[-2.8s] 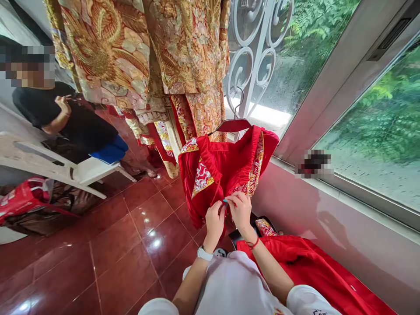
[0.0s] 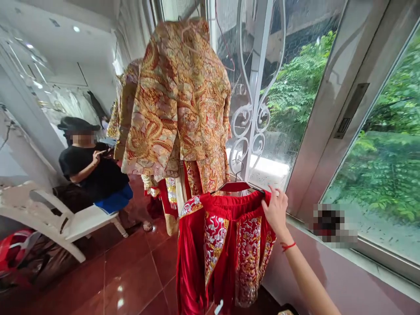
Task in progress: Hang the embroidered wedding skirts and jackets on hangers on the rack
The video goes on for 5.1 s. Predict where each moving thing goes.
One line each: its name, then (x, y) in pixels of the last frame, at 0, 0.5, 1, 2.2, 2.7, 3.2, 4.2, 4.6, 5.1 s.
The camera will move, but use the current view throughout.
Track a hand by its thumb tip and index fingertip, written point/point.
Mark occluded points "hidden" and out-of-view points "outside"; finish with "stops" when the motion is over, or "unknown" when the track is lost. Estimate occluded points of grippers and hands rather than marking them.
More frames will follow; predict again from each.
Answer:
red pleated skirt with embroidered panels: (224, 245) (226, 242) (234, 229) (236, 243) (227, 243) (232, 265) (231, 267) (233, 252) (231, 248)
right hand: (265, 201)/(266, 188) (268, 210)/(266, 193) (281, 183)/(272, 178) (244, 221)/(247, 222) (238, 254)/(238, 259) (235, 213)/(237, 219) (236, 213)/(238, 219) (232, 215)/(234, 217) (231, 213)/(235, 218)

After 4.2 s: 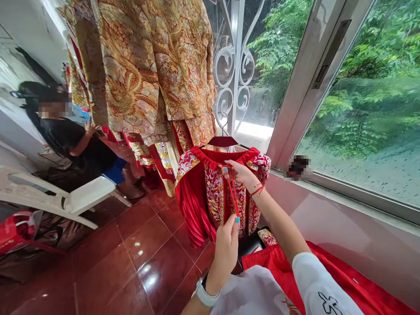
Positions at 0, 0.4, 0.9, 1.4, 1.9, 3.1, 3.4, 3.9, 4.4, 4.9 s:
red pleated skirt with embroidered panels: (220, 192) (222, 186) (221, 186) (224, 182) (221, 182) (223, 187) stops
left hand: (238, 219)/(241, 230) (233, 215)/(237, 223) (230, 183)/(230, 176) (229, 186)/(233, 184) (234, 181)/(233, 191) (224, 170)/(227, 166) (226, 168)/(226, 171) (224, 171)/(226, 169) (223, 176)/(227, 169) (218, 183)/(220, 179)
right hand: (224, 161)/(225, 164) (220, 163)/(222, 164) (219, 161)/(223, 165) (238, 171)/(235, 168) (227, 175)/(222, 174) (232, 177)/(224, 176) (232, 180)/(224, 179) (231, 182)/(222, 180) stops

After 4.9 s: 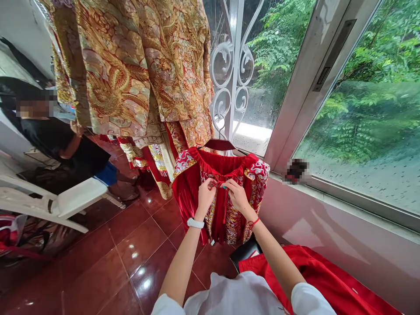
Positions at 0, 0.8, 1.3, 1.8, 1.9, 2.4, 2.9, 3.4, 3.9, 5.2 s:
red pleated skirt with embroidered panels: (219, 194) (216, 188) (214, 186) (219, 189) (219, 188) (221, 187) (222, 189) (220, 193) (220, 188) (220, 189)
left hand: (215, 188)/(217, 184) (151, 197)/(143, 204) unknown
right hand: (229, 188)/(219, 188) (249, 161)/(246, 169) (241, 180)/(240, 174) (237, 178)/(233, 177) (236, 178)/(232, 180) (238, 176)/(236, 184) (244, 159)/(242, 164) (240, 167)/(240, 173) (251, 167)/(246, 167) (233, 155)/(228, 159)

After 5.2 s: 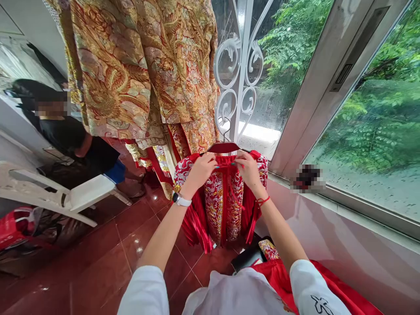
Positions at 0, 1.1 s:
left hand: (214, 166)/(216, 169) (192, 156)/(191, 158)
right hand: (237, 161)/(232, 165) (257, 151)/(254, 158)

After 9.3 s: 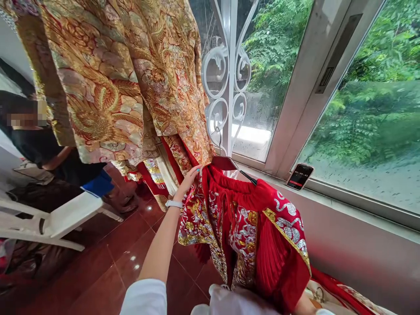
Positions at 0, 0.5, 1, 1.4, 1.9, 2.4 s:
red and gold embroidered jacket: (253, 236) (244, 229) (244, 224) (248, 209) (241, 214) (241, 217)
left hand: (198, 170)/(202, 167) (191, 180)/(191, 183) (193, 180)/(191, 180) (194, 180)/(194, 178) (193, 186)/(191, 180) (190, 189)/(188, 184)

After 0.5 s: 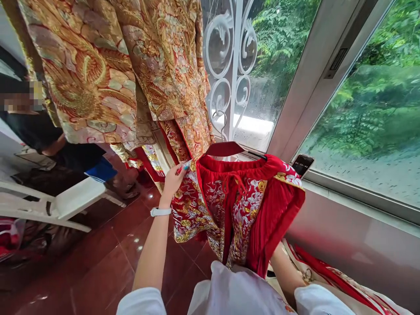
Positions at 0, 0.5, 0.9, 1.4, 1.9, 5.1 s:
red and gold embroidered jacket: (240, 214) (239, 209) (244, 195) (237, 200) (237, 202) (214, 188)
left hand: (188, 165)/(189, 169) (191, 166)/(189, 166) (192, 166)/(191, 164) (190, 172)/(188, 166) (188, 175)/(186, 170) unknown

